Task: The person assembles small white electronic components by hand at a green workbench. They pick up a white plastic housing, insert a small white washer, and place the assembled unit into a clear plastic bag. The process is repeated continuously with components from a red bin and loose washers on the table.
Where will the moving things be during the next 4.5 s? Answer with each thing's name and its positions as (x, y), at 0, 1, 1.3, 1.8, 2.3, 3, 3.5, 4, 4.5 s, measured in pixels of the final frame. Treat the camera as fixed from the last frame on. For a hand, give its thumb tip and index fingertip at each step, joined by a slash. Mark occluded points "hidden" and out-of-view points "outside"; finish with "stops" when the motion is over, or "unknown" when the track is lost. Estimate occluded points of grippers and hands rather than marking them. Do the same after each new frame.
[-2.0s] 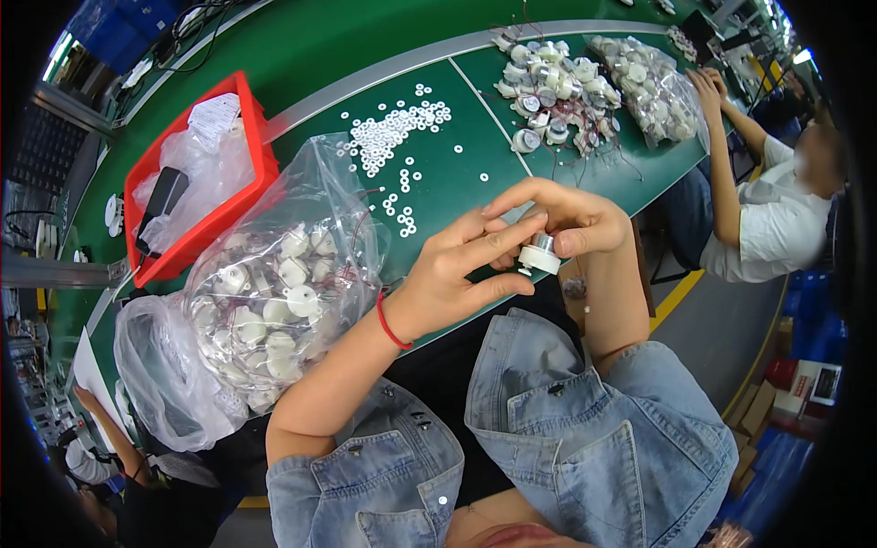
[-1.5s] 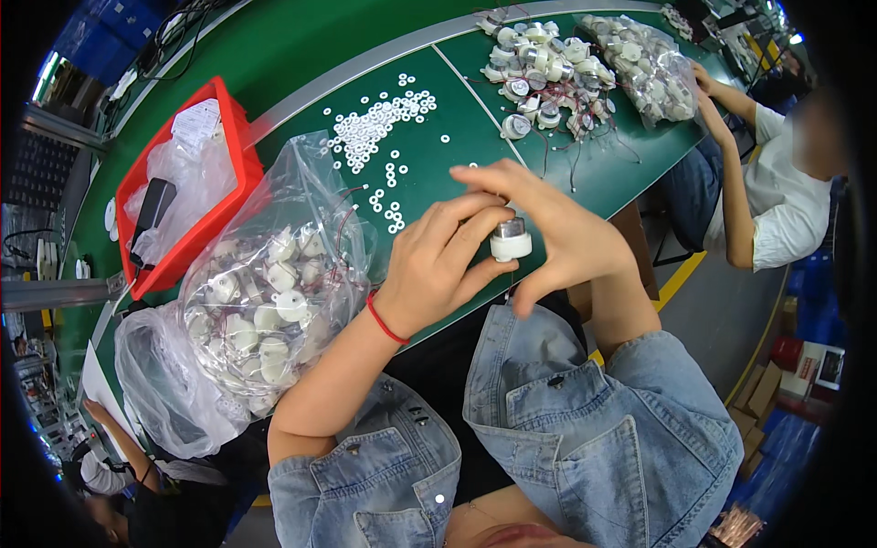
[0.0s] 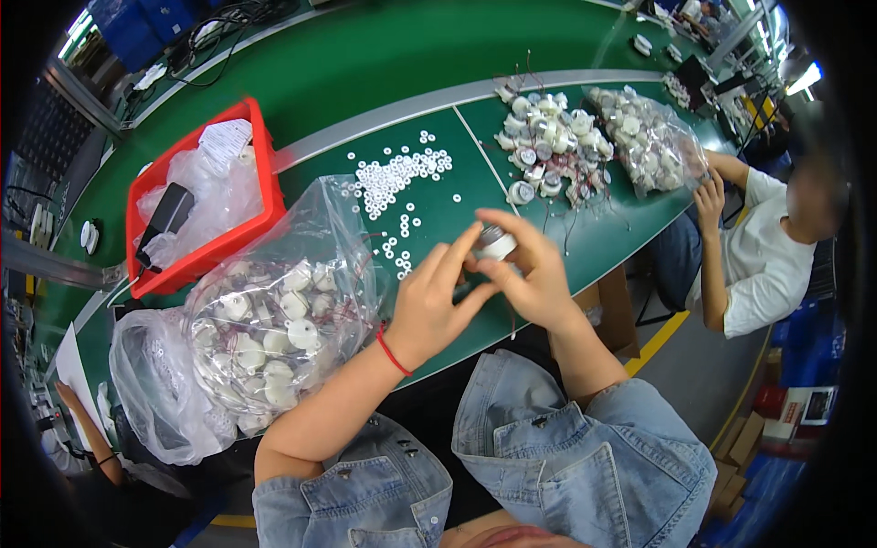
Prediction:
white round motor with wires: hidden hidden hidden (338, 263) (409, 243) (459, 204) (447, 213) (458, 193) (442, 188)
left hand: (488, 285)/(475, 226) (506, 315)/(506, 308) (508, 310)/(513, 298) (513, 326)/(514, 321) (509, 325)/(505, 321) (504, 271)/(481, 247) (492, 257)/(493, 242) (490, 252)/(494, 233) (479, 241)/(476, 226)
right hand: (482, 260)/(489, 210) (451, 178)/(442, 158) (347, 262)/(321, 242) (340, 287)/(329, 252) (411, 262)/(405, 221) (464, 214)/(455, 183) (444, 230)/(434, 195) (452, 204)/(444, 179) (442, 180)/(441, 170)

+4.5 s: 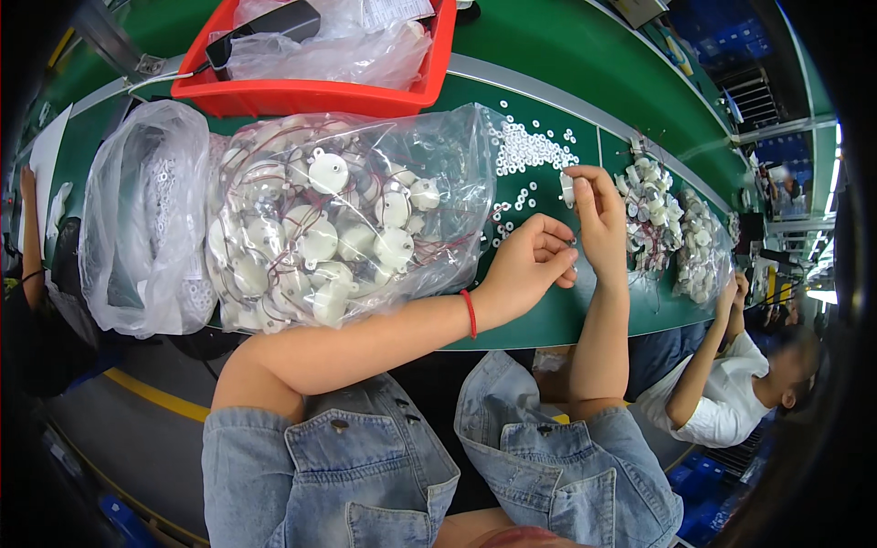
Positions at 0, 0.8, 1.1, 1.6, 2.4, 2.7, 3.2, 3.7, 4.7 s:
white round motor with wires: (569, 189) (553, 178) (549, 180) (544, 182) (561, 184) (560, 184) (552, 180) (553, 181) (536, 182)
left hand: (574, 253)/(571, 238) (581, 259)/(584, 260) (579, 261)/(583, 261) (580, 262)/(581, 263) (580, 263)/(580, 262) (580, 263)/(579, 261) (580, 261)/(582, 259) (582, 261)/(582, 258) (572, 263)/(569, 262)
right hand: (575, 183)/(573, 174) (560, 185)/(554, 167) (559, 187)/(553, 169) (554, 191)/(546, 173) (567, 192)/(565, 168) (564, 190)/(563, 165) (558, 180)/(557, 165) (556, 181)/(558, 164) (530, 187)/(549, 174)

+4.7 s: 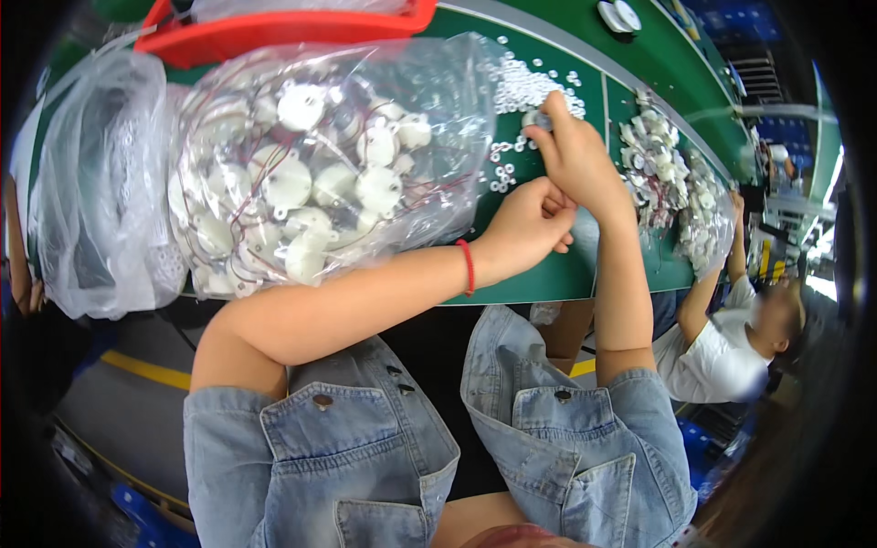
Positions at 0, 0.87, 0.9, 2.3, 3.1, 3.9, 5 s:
white round motor with wires: (537, 123) (708, 193) (710, 199) hidden hidden hidden hidden
white round motor with wires: hidden hidden hidden (432, 140) (633, 201) (605, 184) (591, 226)
left hand: (575, 212)/(572, 211) (566, 224)/(566, 218) (566, 225)/(567, 219) (560, 239)/(568, 237) (598, 265)/(599, 182) (579, 237)/(580, 241) (572, 260)/(573, 260)
right hand: (531, 129)/(551, 116) (706, 175)/(695, 169) (710, 181)/(701, 177) (427, 167)/(423, 122) (626, 217)/(635, 186) (608, 191)/(599, 175) (619, 222)/(603, 207)

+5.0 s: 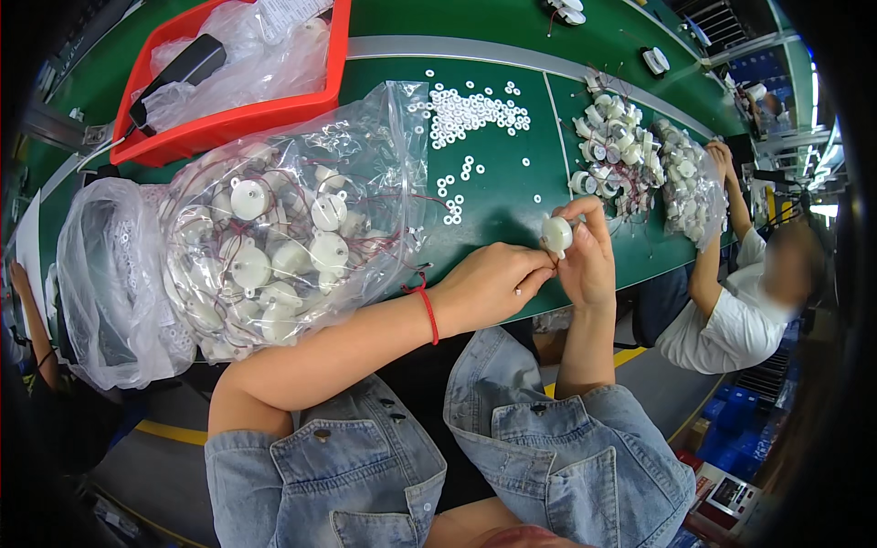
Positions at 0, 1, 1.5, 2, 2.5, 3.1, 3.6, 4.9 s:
white round motor with wires: (556, 234) (554, 197) (552, 198) (551, 199) (544, 197) (538, 204) (541, 196) hidden
left hand: (545, 272)/(549, 271) (547, 259)/(544, 255) (550, 259)/(543, 259) (551, 260)/(544, 259) (549, 263)/(544, 262) (548, 270)/(542, 268) (526, 276)/(525, 274) (530, 276)/(525, 271)
right hand: (582, 225)/(566, 212) (562, 198)/(560, 182) (560, 199)/(559, 185) (558, 200)/(558, 187) (546, 197)/(555, 190) (542, 214)/(555, 201) (545, 204)/(549, 191) (583, 101)/(596, 82)

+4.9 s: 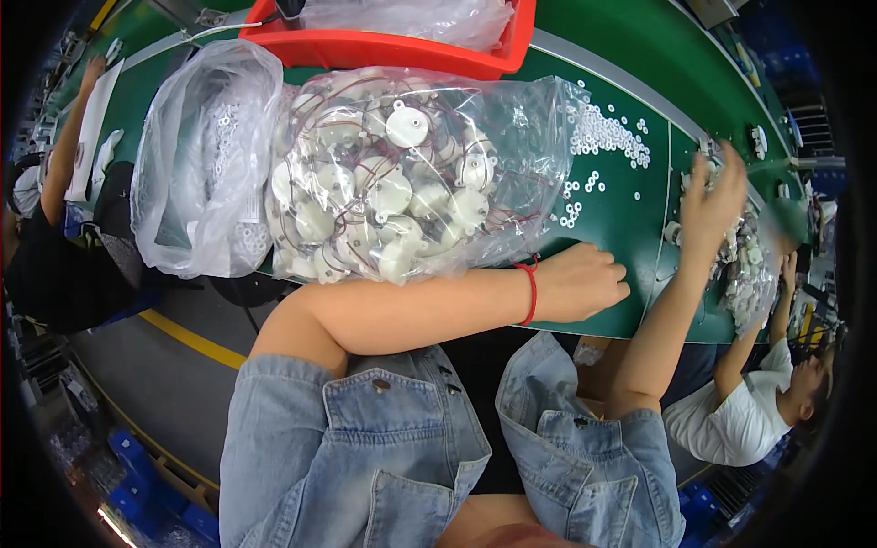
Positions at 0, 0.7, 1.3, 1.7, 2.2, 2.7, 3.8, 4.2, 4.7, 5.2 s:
white round motor with wires: hidden hidden (504, 178) (542, 170) (702, 265) (646, 277) (641, 258) (642, 246) (661, 215) (636, 195)
left hand: (605, 300)/(601, 294) (610, 296)/(622, 291) (606, 301)/(617, 297) (611, 302)/(618, 294) (631, 289)/(630, 286) (635, 233)/(648, 252) (634, 242)/(632, 257) (634, 239)/(631, 251) (631, 249)/(629, 257) (636, 270)/(631, 283)
right hand: (698, 161)/(713, 149) (515, 206)/(481, 179) (522, 189)/(518, 160) (535, 186)/(534, 148) (727, 278)/(709, 235) (616, 272)/(636, 238) (631, 269)/(661, 242) (644, 255)/(643, 237) (676, 217)/(666, 206) (656, 190)/(643, 185)

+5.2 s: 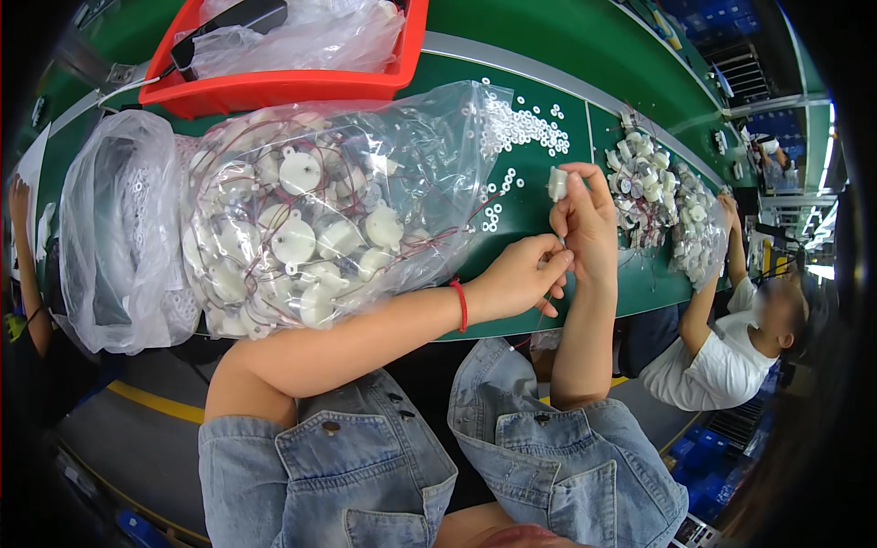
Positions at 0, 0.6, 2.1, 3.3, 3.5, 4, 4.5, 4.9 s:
white round motor with wires: (558, 184) (549, 184) (531, 172) (548, 166) (567, 186) (559, 242) stops
left hand: (571, 258)/(568, 270) (575, 264)/(570, 277) (576, 267)/(570, 278) (557, 248)/(555, 263) (560, 238)/(554, 223) (565, 265)/(576, 222) (545, 252)/(568, 220) (539, 254)/(570, 223)
right hand: (578, 174)/(564, 172) (552, 177)/(548, 179) (520, 169)/(543, 164) (559, 156)/(551, 163) (588, 174)/(569, 182) (581, 222)/(547, 220) (556, 257)/(560, 207) (556, 257)/(557, 209)

